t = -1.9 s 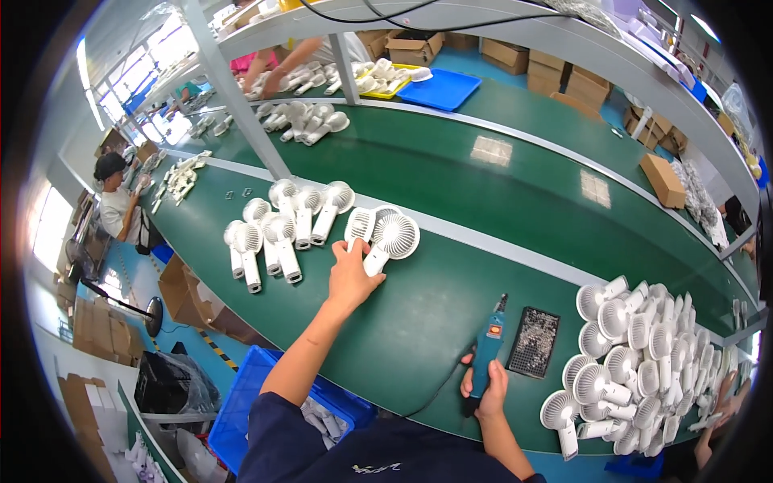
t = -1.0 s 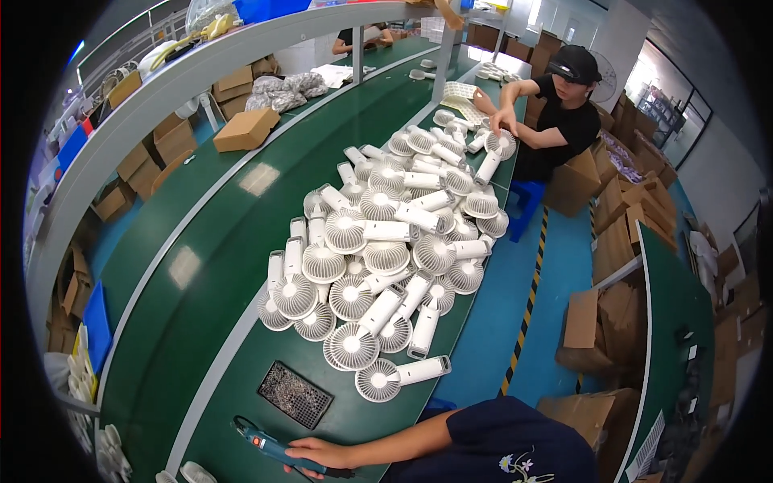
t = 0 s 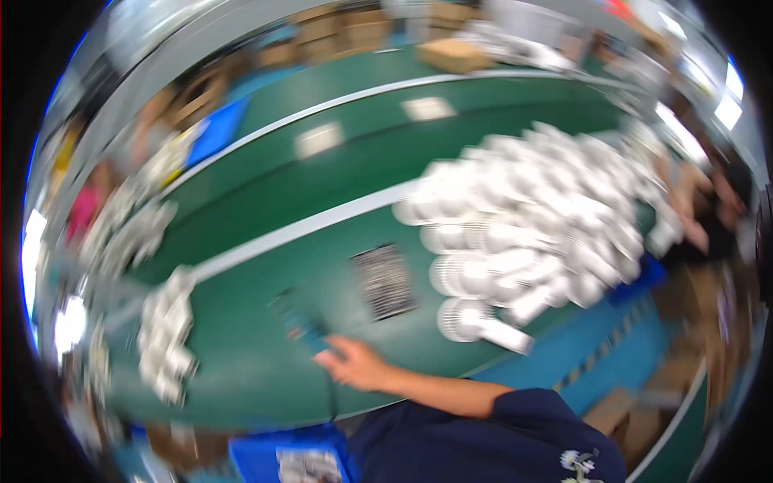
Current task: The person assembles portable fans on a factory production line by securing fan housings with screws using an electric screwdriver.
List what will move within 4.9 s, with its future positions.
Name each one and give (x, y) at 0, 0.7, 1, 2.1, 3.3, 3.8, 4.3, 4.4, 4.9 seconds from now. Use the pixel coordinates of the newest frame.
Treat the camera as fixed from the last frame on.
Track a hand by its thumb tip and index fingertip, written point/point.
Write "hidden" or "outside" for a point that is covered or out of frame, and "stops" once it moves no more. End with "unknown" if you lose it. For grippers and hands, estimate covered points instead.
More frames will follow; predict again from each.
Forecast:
teal electric screwdriver: (309, 337) hidden hidden hidden (322, 348) (303, 367) (309, 364) (310, 362) (321, 376)
white handheld fan: (659, 228) (659, 228) (659, 228) (664, 221) (282, 299) (290, 307) stops
left hand: (313, 465)/(289, 464) (437, 306)/(438, 288) (643, 263)/(637, 234) (648, 250)/(650, 223) (294, 343)/(273, 328) (292, 355)/(283, 346) (306, 353)/(287, 344) (306, 353)/(289, 344) (309, 362)/(295, 348)
right hand: (320, 357)/(320, 351) (298, 380)/(289, 352) (309, 367)/(305, 348) (296, 351)/(286, 322) (335, 371)/(332, 335) (448, 375)/(442, 343) (649, 252)/(648, 247) (646, 247)/(645, 243) (663, 263)/(660, 252)

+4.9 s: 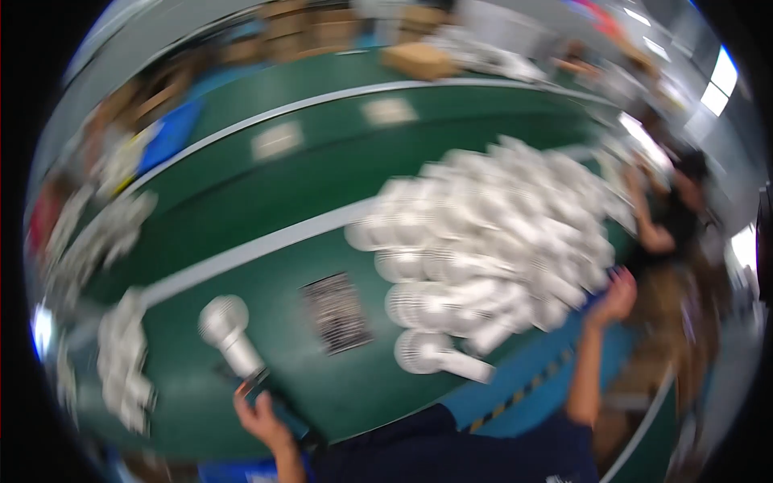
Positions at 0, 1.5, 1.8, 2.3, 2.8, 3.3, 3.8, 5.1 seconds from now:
teal electric screwdriver: (275, 408) (339, 361) (341, 363) (342, 360) (331, 367) (331, 367) (330, 373) hidden
bunch of white handheld fans: hidden (140, 204) (148, 200) (175, 219) (208, 262) (174, 386) outside hidden
left hand: (262, 395)/(247, 380) (162, 218)/(137, 219) (167, 222)/(142, 211) (168, 249)/(162, 242) (203, 297)/(197, 277) (199, 413)/(177, 402) outside (147, 221)/(121, 209)
right hand: (625, 282)/(622, 271) (336, 397)/(340, 391) (339, 393)/(342, 389) (336, 382)/(334, 364) (329, 387)/(323, 370) (327, 385)/(323, 368) (328, 387)/(322, 369) (348, 395)/(351, 390)

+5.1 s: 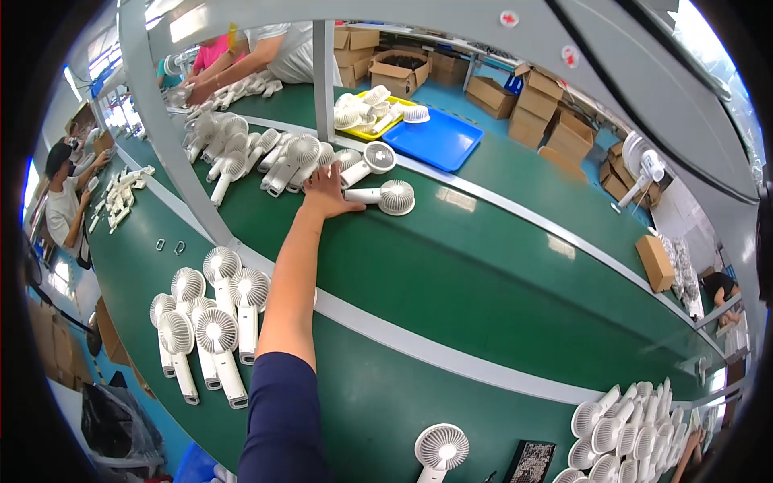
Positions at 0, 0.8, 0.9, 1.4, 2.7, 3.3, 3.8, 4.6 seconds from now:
bunch of white handheld fans: (372, 176) (389, 186) (390, 184) (391, 227) outside hidden hidden hidden
bunch of white handheld fans: (294, 162) (294, 162) (294, 162) (294, 162) (294, 162) (294, 162) (341, 176) (317, 407)
left hand: (362, 208)/(338, 163) (388, 220)/(383, 192) (389, 221)/(385, 196) (388, 270)/(392, 241) (228, 472)/(205, 467) (344, 271)/(321, 240) (359, 202)/(329, 184) (319, 430)/(304, 400)

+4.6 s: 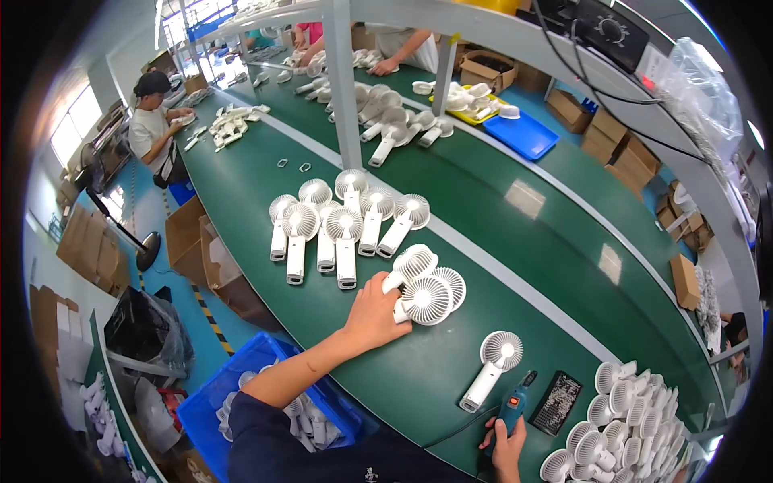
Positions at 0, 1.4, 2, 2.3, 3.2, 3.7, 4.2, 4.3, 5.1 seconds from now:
bunch of white handheld fans: (423, 287) (429, 248) stops
bunch of white handheld fans: (386, 130) (395, 140) (394, 118) (413, 115) (436, 127) (445, 130) (443, 150) (426, 166) (337, 184)
left hand: (407, 322)/(402, 292) (394, 171)/(376, 152) (397, 144)/(384, 132) (417, 134)/(398, 124) (444, 154)/(422, 143) (452, 154)/(430, 148) (440, 189)/(426, 181) (414, 210)/(406, 189) (343, 215)/(319, 189)
right hand: (498, 420)/(502, 412) (490, 434)/(490, 428) (482, 442)/(498, 431) (479, 446)/(495, 435) (486, 438)/(501, 428) (476, 439)/(487, 429) (494, 423)/(494, 420) (496, 422)/(494, 420) (494, 420)/(496, 406)

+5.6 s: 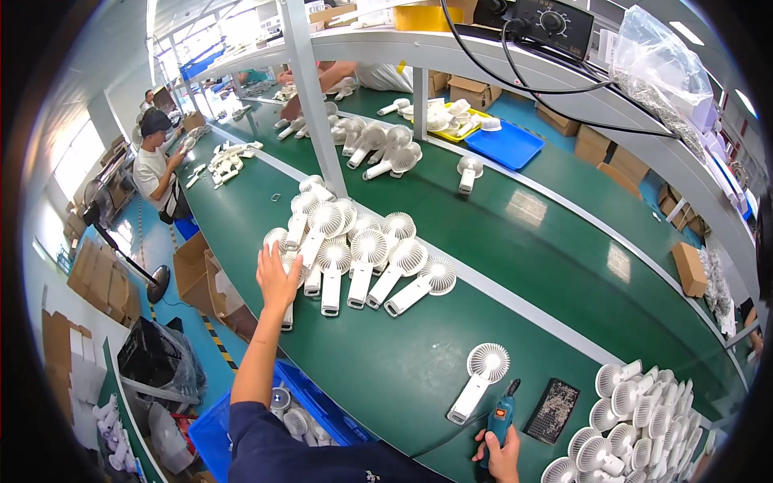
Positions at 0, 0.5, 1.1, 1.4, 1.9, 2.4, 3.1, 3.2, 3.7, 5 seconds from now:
bunch of white handheld fans: (395, 157) (395, 157) (409, 148) (414, 156) (412, 181) (352, 321) (363, 327) (368, 335) stops
bunch of white handheld fans: hidden hidden hidden hidden hidden hidden hidden hidden (491, 187) (428, 200)
left hand: (299, 259)/(275, 240) (377, 209)/(366, 178) (404, 169)/(392, 152) (410, 175)/(399, 162) (401, 223)/(389, 208) (350, 347)/(336, 312) (389, 369)/(360, 317) (425, 359)/(412, 299) (497, 206)/(483, 190) (402, 231)/(395, 208)
right hand: (489, 432)/(487, 432) (492, 437)/(489, 436) (474, 450)/(489, 438) (473, 454)/(492, 443) (486, 432)/(488, 430) (485, 428)/(488, 420) (475, 431)/(480, 423) (476, 433)/(481, 425) (472, 447)/(488, 431) (490, 435)/(489, 431)

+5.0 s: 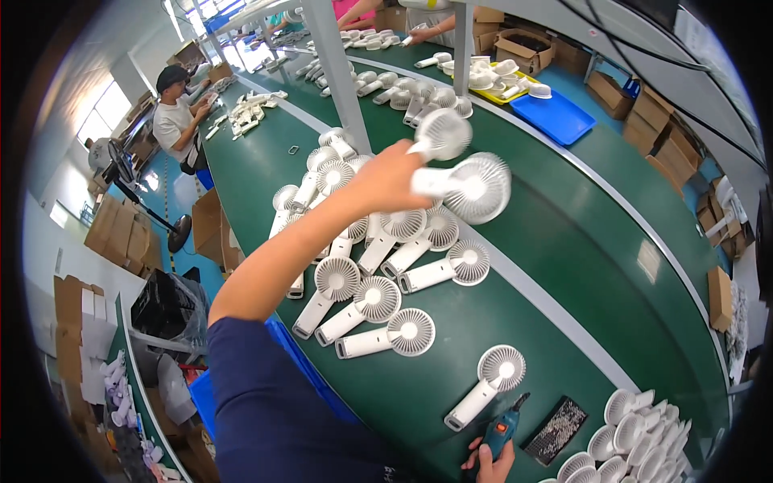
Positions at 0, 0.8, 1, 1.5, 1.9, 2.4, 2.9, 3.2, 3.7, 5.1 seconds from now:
teal electric screwdriver: (498, 437) (496, 426) (495, 427) (493, 432) (494, 438) (497, 436) (500, 434) (510, 429) (515, 438) hidden
bunch of white handheld fans: (459, 169) (382, 257) (384, 259) (386, 263) (398, 278) stops
bunch of white handheld fans: hidden (438, 109) (438, 109) (438, 109) (438, 109) (449, 113) (489, 150) (313, 239) (290, 395) hidden
left hand: (424, 203)/(420, 173) (373, 310)/(359, 242) (376, 311)/(362, 244) (396, 286)/(390, 234) (450, 156)/(436, 127) (460, 139)/(438, 121) (491, 182)/(466, 163) (312, 313)/(307, 275) (311, 419)/(289, 406) (469, 141)/(447, 106)
right hand: (482, 444)/(483, 439) (484, 436)/(488, 421) (483, 436)/(487, 423) (480, 441)/(485, 428) (477, 452)/(476, 447) (466, 459)/(483, 446) (482, 446)/(485, 440) (501, 438)/(505, 418) (509, 439)/(512, 417) (477, 465)/(479, 456)

